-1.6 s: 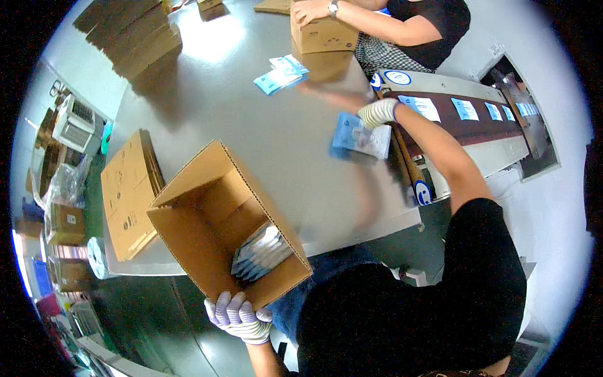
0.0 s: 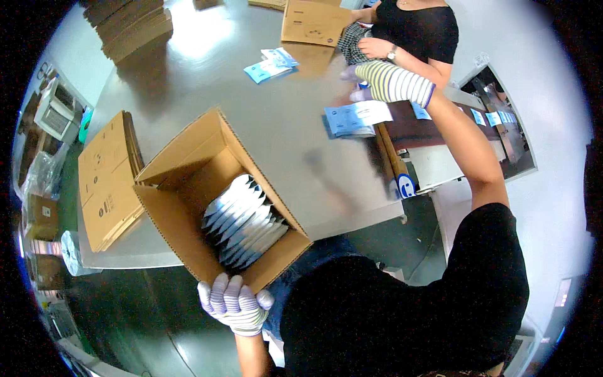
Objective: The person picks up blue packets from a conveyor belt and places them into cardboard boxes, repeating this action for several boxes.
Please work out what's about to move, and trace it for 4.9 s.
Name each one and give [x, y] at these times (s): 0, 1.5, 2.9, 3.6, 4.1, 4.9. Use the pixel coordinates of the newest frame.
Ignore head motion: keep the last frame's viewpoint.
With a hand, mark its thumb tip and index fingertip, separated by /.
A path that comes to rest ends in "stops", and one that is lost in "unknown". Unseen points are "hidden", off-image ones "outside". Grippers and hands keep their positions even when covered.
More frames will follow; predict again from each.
cardboard box: [222, 203] [232, 193] [183, 219] outside stops
bunch of blue packets: [352, 122] [341, 140] [221, 172] hidden hidden hidden
left hand: [258, 289]/[246, 288] [252, 291]/[242, 290] [251, 271]/[229, 267] [256, 238]/[244, 231] [263, 230]/[253, 229] [266, 233]/[258, 232]
right hand: [352, 96]/[347, 76] [350, 142]/[348, 128] [277, 275]/[270, 255] [204, 166]/[209, 150] [210, 164]/[204, 169] [218, 254]/[206, 238]

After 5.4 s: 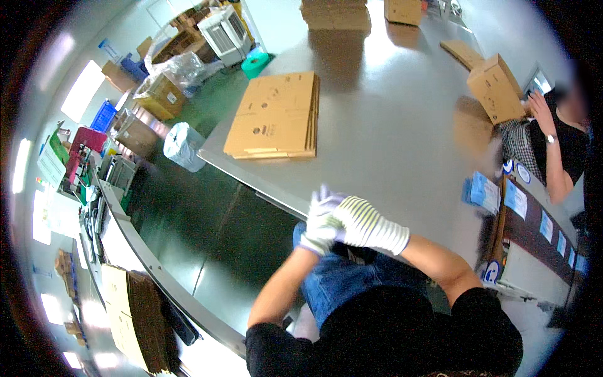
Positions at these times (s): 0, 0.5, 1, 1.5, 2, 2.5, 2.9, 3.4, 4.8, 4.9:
cardboard box: [272, 113] [272, 113] [272, 113] [272, 113] [278, 111] [278, 113] [356, 172] [375, 178] [386, 172] [382, 178]
left hand: [352, 212]/[351, 195] [333, 200]/[326, 186] [339, 198]/[333, 186] [298, 148]/[294, 143] [304, 153]/[310, 134] [294, 152]/[301, 138] [268, 175]/[269, 161] [326, 225]/[325, 190] [365, 215]/[367, 203] [361, 222]/[362, 212]
right hand: [327, 225]/[321, 210] [316, 219]/[315, 209] [308, 220]/[308, 209] [321, 207]/[327, 204] [321, 263]/[331, 261] [353, 257]/[357, 249] [431, 136]/[458, 82] [419, 212]/[420, 206] [421, 178]/[444, 142] [390, 199]/[409, 164]

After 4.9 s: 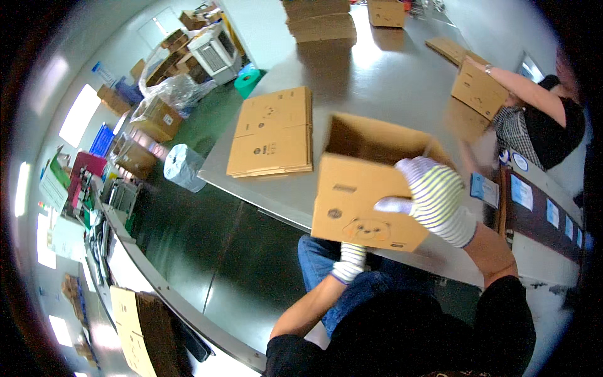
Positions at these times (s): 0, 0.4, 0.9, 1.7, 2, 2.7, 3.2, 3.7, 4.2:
cardboard box: [377, 184] [367, 183] [375, 168] [382, 166] [378, 169] [382, 162] [392, 168] [404, 172] [402, 174]
bunch of blue packets: [484, 189] [484, 189] [484, 189] [484, 189] [484, 189] [453, 220] [472, 176] [381, 224] [399, 220]
left hand: [361, 229]/[361, 219] [308, 216]/[301, 194] [346, 221]/[341, 219] [371, 222]/[356, 221] [368, 222]/[357, 223] [379, 225]/[366, 222] [393, 238]/[382, 237] [403, 251]/[394, 249] [401, 246]/[390, 245]
right hand: [383, 205]/[400, 168] [384, 210]/[398, 191] [392, 158]/[383, 152] [471, 168]/[473, 158] [493, 174]/[492, 161] [452, 228]/[456, 209] [457, 194]/[451, 172] [391, 226]/[391, 224] [457, 162]/[453, 137]

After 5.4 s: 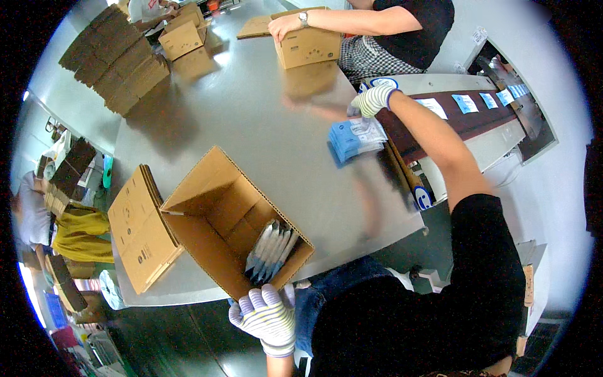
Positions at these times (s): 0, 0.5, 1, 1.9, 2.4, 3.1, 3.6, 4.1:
cardboard box: [236, 224] [250, 213] [269, 212] [254, 218] [248, 227] [247, 223] [249, 217] [261, 212]
bunch of blue packets: [356, 139] [350, 189] [236, 235] [259, 231] stops
bunch of blue packets: hidden hidden [357, 140] [357, 140] [357, 140] [360, 136] [344, 194] [336, 160]
left hand: [286, 281]/[269, 288] [293, 281]/[276, 288] [308, 292]/[301, 293] [299, 291]/[284, 293] [295, 291]/[281, 292] [295, 288]/[280, 290] [294, 286]/[279, 289] [297, 287]/[283, 290]
right hand: [369, 120]/[360, 113] [358, 199]/[354, 167] [265, 227]/[233, 209] [405, 88]/[398, 76] [443, 112]/[433, 98] [372, 126]/[363, 118] [355, 206]/[347, 178] [336, 172]/[323, 155]

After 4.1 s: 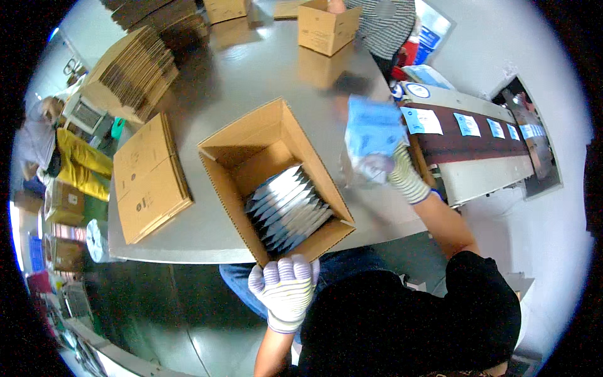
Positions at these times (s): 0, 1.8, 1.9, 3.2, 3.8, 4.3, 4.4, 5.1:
cardboard box: [275, 184] [225, 15] stops
cardboard box: [149, 179] [135, 189] [135, 188] [299, 176] [281, 221] [278, 194] [275, 199] [273, 203]
left hand: [308, 259]/[295, 260] [190, 212]/[181, 194] [188, 205]/[180, 187] [210, 294]/[200, 279] [195, 262]/[194, 251] [214, 273]/[205, 264] [201, 270]/[193, 267] [276, 251]/[274, 231]
right hand: [364, 153]/[354, 135] [252, 170]/[248, 151] [254, 168]/[249, 149] [371, 78]/[351, 74] [340, 105]/[334, 75] [325, 112]/[328, 76] [330, 120]/[334, 77] [298, 177]/[307, 138]

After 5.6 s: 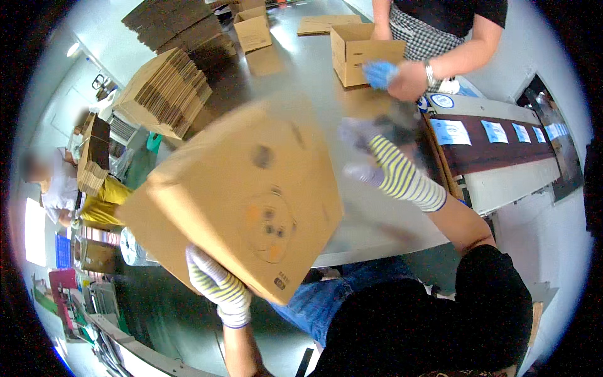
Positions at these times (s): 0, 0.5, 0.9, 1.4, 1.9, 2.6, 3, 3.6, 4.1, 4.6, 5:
cardboard box: [240, 198] [302, 200] [293, 185] [284, 182] [269, 179] [270, 179] [270, 179] [272, 178] [271, 179] [278, 181] [281, 179]
left hand: [196, 252]/[214, 244] [281, 258]/[281, 249] [276, 248]/[264, 235] [304, 246]/[293, 247] [281, 244]/[275, 248] [277, 247]/[273, 251] [280, 249]/[276, 247] stops
right hand: [344, 167]/[342, 125] [311, 234]/[305, 198] [302, 171]/[309, 162] [306, 145]/[291, 129] [287, 143]/[273, 127] [287, 146]/[275, 128] unknown

